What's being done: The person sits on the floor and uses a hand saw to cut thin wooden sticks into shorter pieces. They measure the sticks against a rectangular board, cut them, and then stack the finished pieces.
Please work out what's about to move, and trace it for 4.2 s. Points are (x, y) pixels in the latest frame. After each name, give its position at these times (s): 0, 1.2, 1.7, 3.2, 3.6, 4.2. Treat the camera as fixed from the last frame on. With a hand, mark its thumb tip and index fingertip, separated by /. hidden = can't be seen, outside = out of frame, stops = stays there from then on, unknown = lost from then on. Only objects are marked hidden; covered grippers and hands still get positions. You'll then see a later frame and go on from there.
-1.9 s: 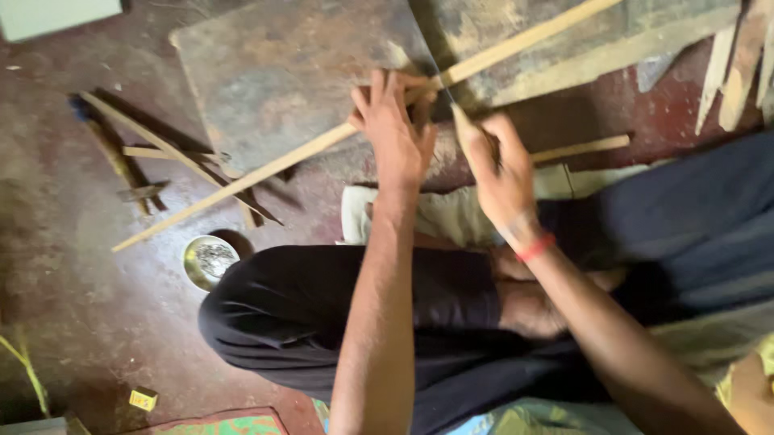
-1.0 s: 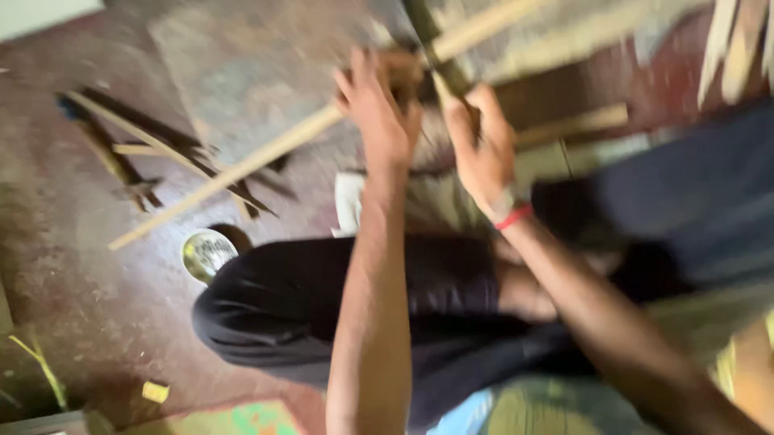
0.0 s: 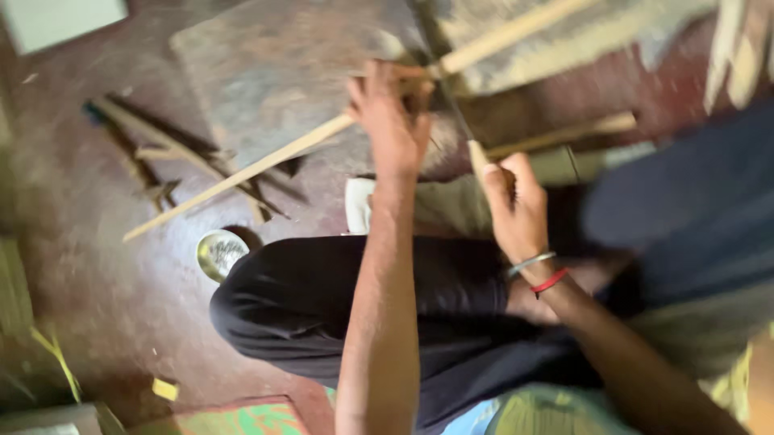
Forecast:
hand saw with wooden handle: (469, 137) (585, 145) (665, 138) outside (448, 45) (427, 49)
long thin wooden stick: (314, 138) (287, 171) (327, 153) (286, 162) (275, 172) (275, 181)
short wooden stick: hidden (538, 7) (538, 7) (501, 43) (394, 111) (381, 118)
left hand: (418, 78)/(413, 63) (429, 102)/(415, 80) (470, 75)/(445, 34) (446, 78)/(443, 27) (440, 114)/(436, 39) (403, 114)/(368, 84)
right hand: (483, 146)/(482, 155) (603, 185)/(604, 185) (677, 194)/(670, 191) (581, 29)/outside (487, 66)/(480, 19) (448, 90)/(451, 35)

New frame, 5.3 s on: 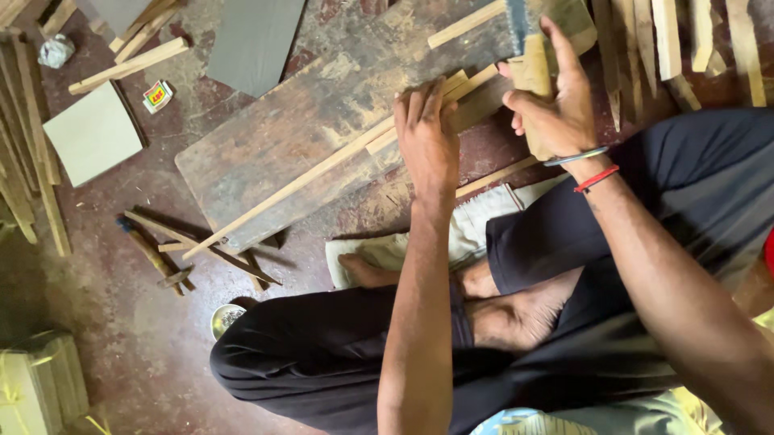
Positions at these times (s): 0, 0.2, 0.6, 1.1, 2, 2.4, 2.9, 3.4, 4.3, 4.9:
hand saw with wooden handle: (522, 46) (505, 57) (494, 63) (480, 71) (472, 86) (475, 81) (482, 81) (481, 81) (449, 61) (464, 68)
short wooden stick: (432, 109) (427, 111) (419, 115) (415, 125) (413, 131) (408, 129) (414, 128) (414, 128) (406, 128) (417, 122)
left hand: (450, 107)/(440, 80) (443, 107)/(439, 78) (431, 128)/(443, 77) (443, 111)/(437, 83) (441, 112)/(440, 86) (437, 112)/(437, 82) (439, 114)/(439, 82) (442, 113)/(441, 83) (444, 110)/(445, 86) (385, 151)/(362, 124)
right hand: (510, 98)/(548, 10) (501, 108)/(535, 18) (497, 116)/(524, 30) (476, 123)/(498, 37) (469, 138)/(513, 35) (486, 130)/(525, 38) (479, 135)/(517, 40) (488, 132)/(525, 37) (486, 95)/(451, 43) (488, 101)/(472, 45)

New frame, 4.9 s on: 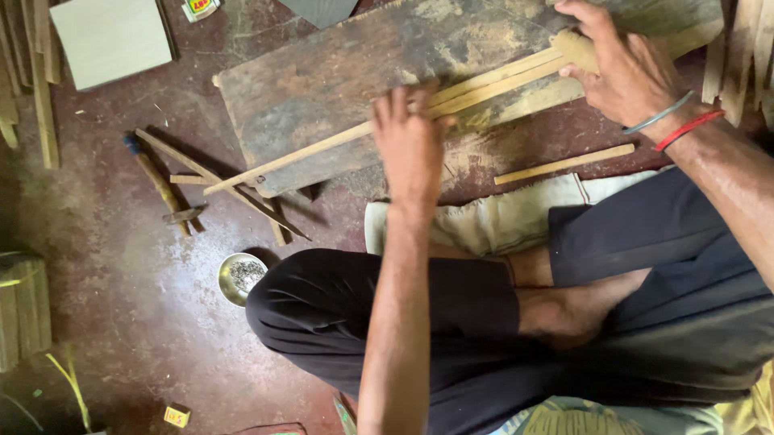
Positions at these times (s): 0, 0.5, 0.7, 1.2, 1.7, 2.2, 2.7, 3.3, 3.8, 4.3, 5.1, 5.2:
hand saw with wooden handle: (560, 39) (577, 28) (588, 20) (592, 17) (601, 20) (603, 19) (604, 18) outside outside stops
long thin wooden stick: (370, 127) (377, 129) (387, 127) (406, 119) (412, 118) stops
short wooden stick: (498, 88) (511, 81) (521, 74) (525, 75) (530, 76) (531, 76) (531, 74) (534, 73) (536, 68) (533, 68) stops
left hand: (449, 116)/(434, 80) (451, 122)/(432, 92) (459, 118)/(441, 90) (436, 117)/(423, 93) (463, 117)/(438, 99) (470, 120)/(446, 96) (468, 118)/(446, 93) (468, 117)/(448, 90) (469, 119)/(447, 93) (465, 119)/(441, 92) (458, 124)/(432, 95) (462, 123)/(432, 92)
right hand: (572, 81)/(582, 13) (581, 59)/outside (588, 54)/outside (603, 54)/(625, 1) (611, 52)/outside (605, 56)/outside (605, 52)/outside (618, 52)/outside (612, 44)/outside (608, 41)/outside (607, 42)/outside (606, 44)/outside

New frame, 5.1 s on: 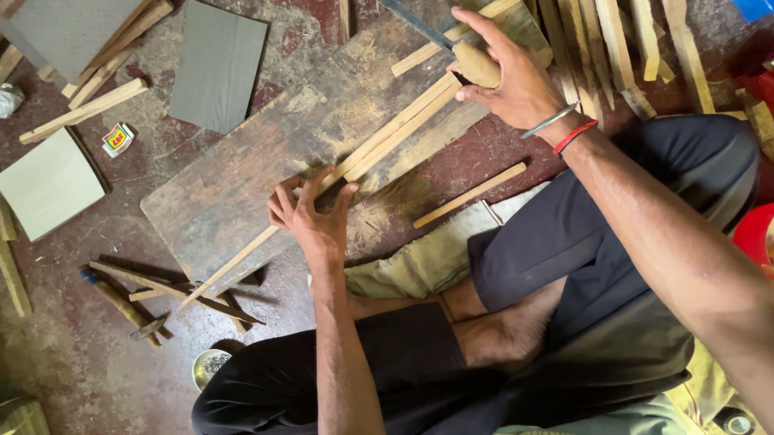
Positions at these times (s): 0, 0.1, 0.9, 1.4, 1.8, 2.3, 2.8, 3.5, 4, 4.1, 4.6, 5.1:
hand saw with wooden handle: (456, 50) (456, 52) (530, 79) (529, 183) (467, 193) (356, 200) (348, 183) (349, 182) (347, 185) (346, 186) (349, 188) (346, 179)
long thin wooden stick: (314, 192) (315, 194) (318, 195) (305, 212) (304, 215) (306, 205) (308, 200) (308, 199) (311, 198) (310, 199) (311, 195) (312, 193)
left hand: (360, 191)/(329, 173) (362, 191)/(327, 171) (349, 193)/(324, 174) (337, 202)/(316, 186) (328, 203)/(316, 195) (326, 199)/(316, 186) (326, 192)/(317, 181) (326, 189)/(320, 181) (331, 189)/(323, 180) stops
right hand: (458, 98)/(461, 16) (459, 100)/(461, 18) (512, 105)/(517, 84) (570, 198)/(534, 183) (486, 208)/(464, 201) (371, 215)/(374, 206) (361, 197)/(366, 190) (362, 198)/(366, 192) (357, 199)/(365, 198) (356, 200)/(364, 200) (361, 205)/(368, 206) (363, 199)/(372, 204)

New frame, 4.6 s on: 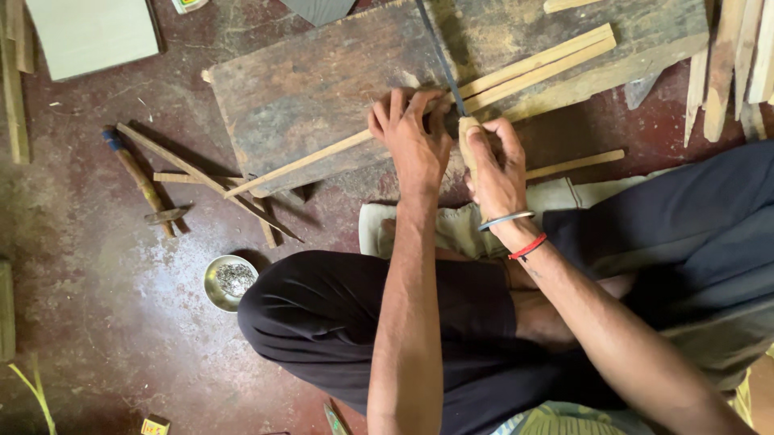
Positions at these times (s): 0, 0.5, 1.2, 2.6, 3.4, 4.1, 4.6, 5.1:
hand saw with wooden handle: (463, 114) (460, 105) (460, 103) (456, 112) (471, 123) (463, 101) (469, 133) (473, 151)
long thin wooden stick: (417, 111) (417, 110) (421, 114) (397, 114) (429, 118) (424, 114) (412, 105) (419, 107)
left hand: (439, 108)/(442, 95) (436, 117)/(441, 95) (442, 124)/(442, 97) (438, 127)/(435, 93) (438, 130)/(439, 99) (442, 133)/(441, 98) (434, 115)/(424, 80) (437, 122)/(431, 84)
right hand: (472, 136)/(475, 141) (473, 131)/(476, 141) (468, 126)/(472, 140) (473, 145)/(480, 156) (481, 152)/(486, 146) (470, 140)/(474, 150) (482, 158)/(487, 167) (473, 152)/(482, 158)

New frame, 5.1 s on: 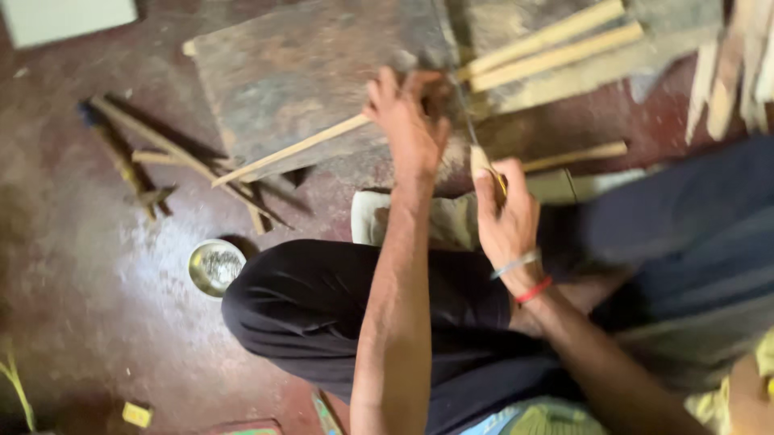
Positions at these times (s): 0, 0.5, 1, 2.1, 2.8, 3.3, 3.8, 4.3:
hand saw with wooden handle: (474, 143) (452, 77) (455, 88) (466, 86) (463, 137) (456, 90) (471, 140) (467, 131)
long thin wooden stick: (417, 94) (394, 86) (402, 97) (422, 108) (404, 102) (401, 103) (423, 110) (409, 106)
left hand: (436, 111)/(431, 69) (443, 119)/(423, 82) (427, 119)/(426, 86) (445, 135)/(429, 97) (439, 126)/(426, 87) (443, 135)/(420, 94) (430, 119)/(425, 85) (438, 125)/(428, 89)
right hand: (475, 144)/(484, 150) (472, 131)/(481, 141) (464, 127)/(472, 137) (472, 135)/(480, 137) (474, 152)/(485, 161) (474, 131)/(482, 141) (474, 156)/(482, 166) (481, 153)/(487, 146)

